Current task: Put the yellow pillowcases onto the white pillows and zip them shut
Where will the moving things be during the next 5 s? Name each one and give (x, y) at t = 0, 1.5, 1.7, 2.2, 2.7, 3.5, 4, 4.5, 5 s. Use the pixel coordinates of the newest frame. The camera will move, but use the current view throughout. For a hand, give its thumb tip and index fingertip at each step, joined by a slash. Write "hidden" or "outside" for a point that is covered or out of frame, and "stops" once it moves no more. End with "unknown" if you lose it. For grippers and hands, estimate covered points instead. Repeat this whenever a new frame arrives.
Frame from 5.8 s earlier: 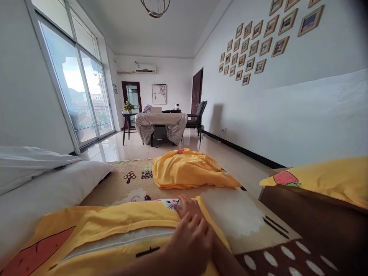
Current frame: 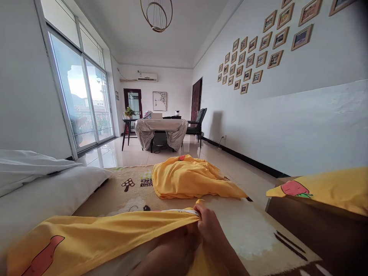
right hand: (201, 222)/(193, 218) (198, 223)/(193, 218) (198, 225)/(194, 222) (202, 226)/(194, 219) (190, 220)/(188, 215) (188, 215)/(188, 211) (192, 217)/(189, 211) (192, 219)/(186, 212) (192, 219)/(190, 214)

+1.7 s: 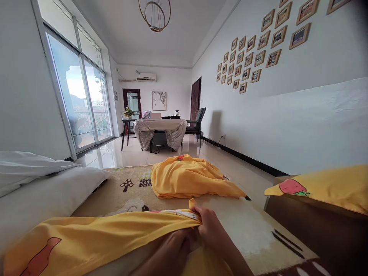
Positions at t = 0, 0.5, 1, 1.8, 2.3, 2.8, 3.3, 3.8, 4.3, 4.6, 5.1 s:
left hand: (190, 238)/(196, 236) (194, 243)/(200, 243) (195, 246)/(200, 246) (194, 244)/(197, 232) (188, 244)/(191, 239) (189, 248)/(200, 236) (188, 247)/(197, 225) (189, 251)/(199, 233) (189, 254)/(200, 237) (190, 252)/(200, 237) (191, 253)/(198, 241)
right hand: (195, 225)/(191, 222) (200, 226)/(191, 219) (187, 219)/(186, 215) (185, 215)/(186, 210) (189, 216)/(186, 210) (189, 218)/(184, 212) (190, 218)/(187, 214) (190, 223)/(189, 217) (198, 227)/(194, 224) (195, 224)/(190, 220) (189, 220)/(186, 216)

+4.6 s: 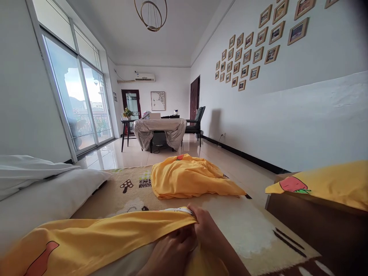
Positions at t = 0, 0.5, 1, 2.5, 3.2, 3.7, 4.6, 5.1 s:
left hand: (189, 253)/(200, 238) (190, 254)/(198, 242) (193, 249)/(197, 228) (191, 252)/(199, 237) (191, 241)/(192, 250) (194, 253)/(193, 264) (186, 232)/(189, 227) (189, 229)/(189, 222)
right hand: (194, 225)/(189, 221) (188, 221)/(185, 216) (186, 218)/(185, 218) (190, 223)/(184, 221) (187, 220)/(184, 217) (188, 222)/(184, 217) (189, 224)/(183, 221) (190, 225)/(179, 214)

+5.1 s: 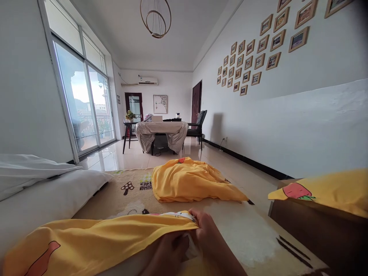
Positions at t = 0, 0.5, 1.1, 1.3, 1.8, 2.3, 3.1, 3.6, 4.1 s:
yellow pillowcase with carrot and rabbit print: (109, 241) (109, 241) (109, 242) (109, 241) (111, 242) (108, 243) (111, 244) (114, 243) (117, 242)
right hand: (191, 229)/(180, 218) (191, 229)/(180, 218) (191, 231)/(181, 218) (191, 230)/(180, 219) (191, 233)/(180, 224) (186, 226)/(183, 233) (183, 245)/(179, 245) (192, 222)/(200, 221) (204, 217)/(207, 218)

